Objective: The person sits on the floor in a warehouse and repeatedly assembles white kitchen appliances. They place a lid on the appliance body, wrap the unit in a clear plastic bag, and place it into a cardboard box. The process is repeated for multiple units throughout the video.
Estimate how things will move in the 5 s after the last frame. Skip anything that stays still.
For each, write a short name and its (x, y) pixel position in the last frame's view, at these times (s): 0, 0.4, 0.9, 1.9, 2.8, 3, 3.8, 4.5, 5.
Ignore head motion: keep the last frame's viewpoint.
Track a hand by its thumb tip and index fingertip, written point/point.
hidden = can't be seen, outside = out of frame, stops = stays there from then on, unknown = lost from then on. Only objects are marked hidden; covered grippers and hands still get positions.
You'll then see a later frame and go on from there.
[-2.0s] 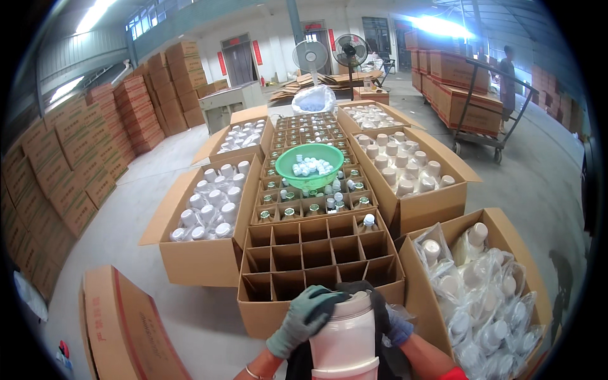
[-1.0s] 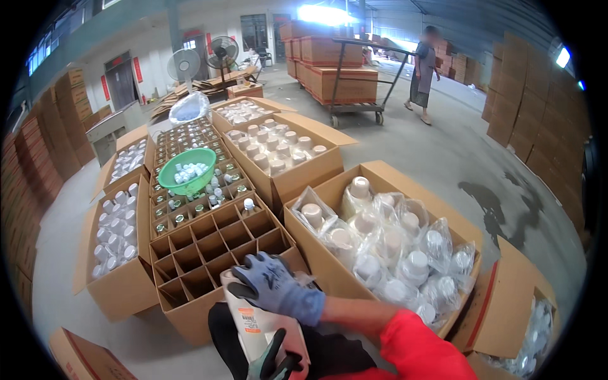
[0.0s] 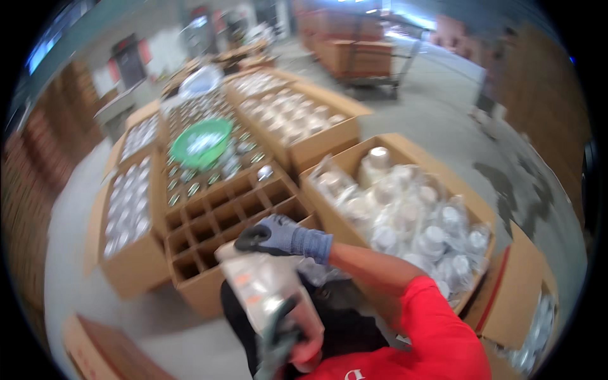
white thermos jug with base cap: (272, 299) (274, 294) (275, 298) (275, 295) (304, 295) (296, 294) (284, 293) (279, 305) (316, 243)
clear plastic bag: (321, 273) (321, 273) (321, 273) (321, 273) (321, 273) (321, 273) (273, 235) (272, 275) (311, 229)
left hand: (310, 330)/(294, 301) (330, 325)/(318, 294) (279, 335)/(264, 305) (275, 332)/(274, 305) (318, 336)/(273, 314) (284, 327)/(265, 305) (232, 255)/(242, 247) (226, 334)/(220, 318) (293, 257)/(291, 246)
right hand: (242, 251)/(246, 241) (249, 257)/(250, 242) (262, 249)/(247, 242) (258, 255)/(245, 243) (308, 260)/(295, 253) (280, 240)/(280, 238) (309, 226)/(304, 226) (340, 335)/(328, 317) (327, 333)/(315, 319)

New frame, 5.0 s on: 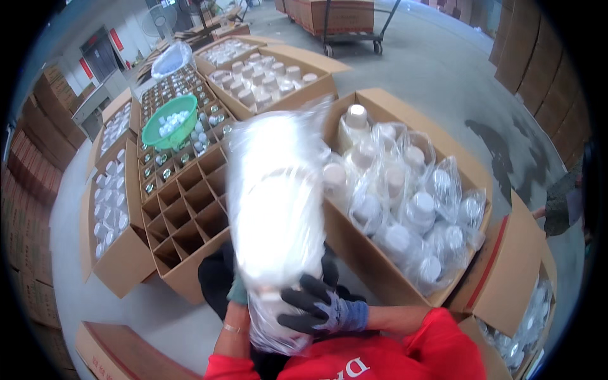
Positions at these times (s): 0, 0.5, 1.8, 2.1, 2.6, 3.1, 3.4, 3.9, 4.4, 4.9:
white thermos jug with base cap: (277, 223) (329, 141) (336, 145) (336, 145) hidden hidden hidden hidden hidden hidden
clear plastic bag: (277, 204) (320, 147) (340, 143) (340, 143) hidden hidden hidden hidden hidden hidden
white thermos jug body: (354, 126) (354, 126) (362, 129) (361, 115) (292, 158) (248, 285) (238, 288) (250, 283) (258, 283) (263, 280)
clear plastic bag: hidden hidden (364, 126) (359, 118) (293, 154) (193, 223) (182, 124) (225, 201) (218, 224) (218, 224)
beige round base cap: hidden hidden hidden hidden hidden (205, 239) (194, 245) (205, 233) (202, 232) (196, 232)
left hand: (256, 241)/(254, 228) (314, 167)/(323, 164) (266, 248)/(263, 233) (266, 249)/(262, 234) (229, 201)/(251, 187) (187, 268)/(190, 250) (148, 255)/(157, 231) (169, 237)/(192, 218) (176, 236)/(200, 226) (177, 236)/(203, 218)
right hand: (296, 326)/(277, 315) (334, 121)/(327, 112) (349, 138)/(353, 139) (355, 126)/(356, 126) (307, 210)/(302, 189) (234, 232)/(217, 204) (208, 122)/(198, 105) (232, 205)/(228, 189) (210, 210)/(204, 201) (192, 222)/(182, 203)

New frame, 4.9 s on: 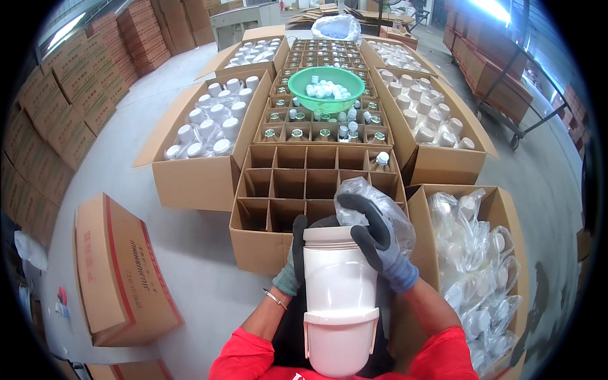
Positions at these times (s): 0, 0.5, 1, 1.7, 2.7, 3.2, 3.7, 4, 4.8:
beige round base cap: (334, 236) (334, 192) (335, 179) (323, 177) (285, 233) (324, 209) (360, 256) (346, 260) (354, 294)
silver glass thermos liner: (381, 162) (381, 162) (381, 162) (381, 146) (352, 256) (349, 254) hidden hidden hidden
left hand: (302, 218)/(340, 220) (324, 199)/(324, 189) (335, 188)/(320, 178) (339, 182)/(356, 174) (314, 255)/(322, 240) (310, 229)/(305, 200) (341, 265)/(355, 246) (325, 246)/(340, 235) (314, 283)/(334, 259)
right hand: (351, 233)/(350, 204) (352, 182)/(358, 162) (344, 194)/(351, 178) (383, 161)/(380, 143) (363, 239)/(349, 229) (370, 218)/(365, 208) (389, 246)/(354, 231) (374, 292)/(372, 256) (396, 291)/(368, 280)

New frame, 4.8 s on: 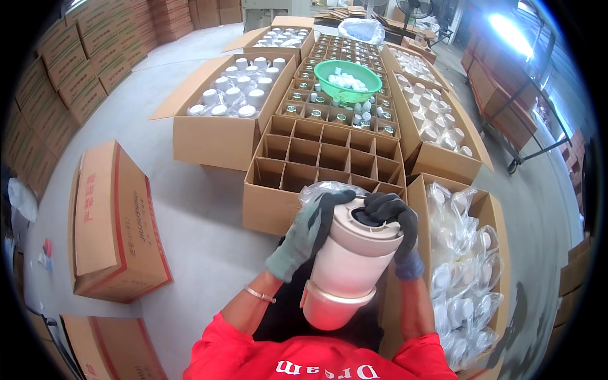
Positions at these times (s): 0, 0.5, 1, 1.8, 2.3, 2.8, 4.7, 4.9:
white thermos jug body: (347, 271) (360, 290) (351, 274) (350, 268) (354, 265) (350, 267) (352, 258) (352, 258)
clear plastic bag: (323, 191) (323, 191) (323, 191) (323, 191) (323, 191) (323, 191) (313, 185) (308, 184)
beige round base cap: (367, 225) (414, 249) (390, 223) (366, 204) (381, 209) (365, 211) (388, 210) (388, 210)
left hand: (336, 208)/(350, 195) (343, 273)/(347, 256) (341, 303)/(352, 283) (375, 314)/(384, 281) (346, 303)/(362, 280) (344, 302)/(359, 289) (300, 148)/(303, 143) (293, 171)/(287, 154)
right hand: (403, 220)/(377, 218) (426, 270)/(428, 251) (402, 237)/(392, 215) (376, 217)/(379, 199) (387, 229)/(382, 197) (376, 228)/(374, 206) (351, 188)/(346, 185) (336, 189)/(338, 170)

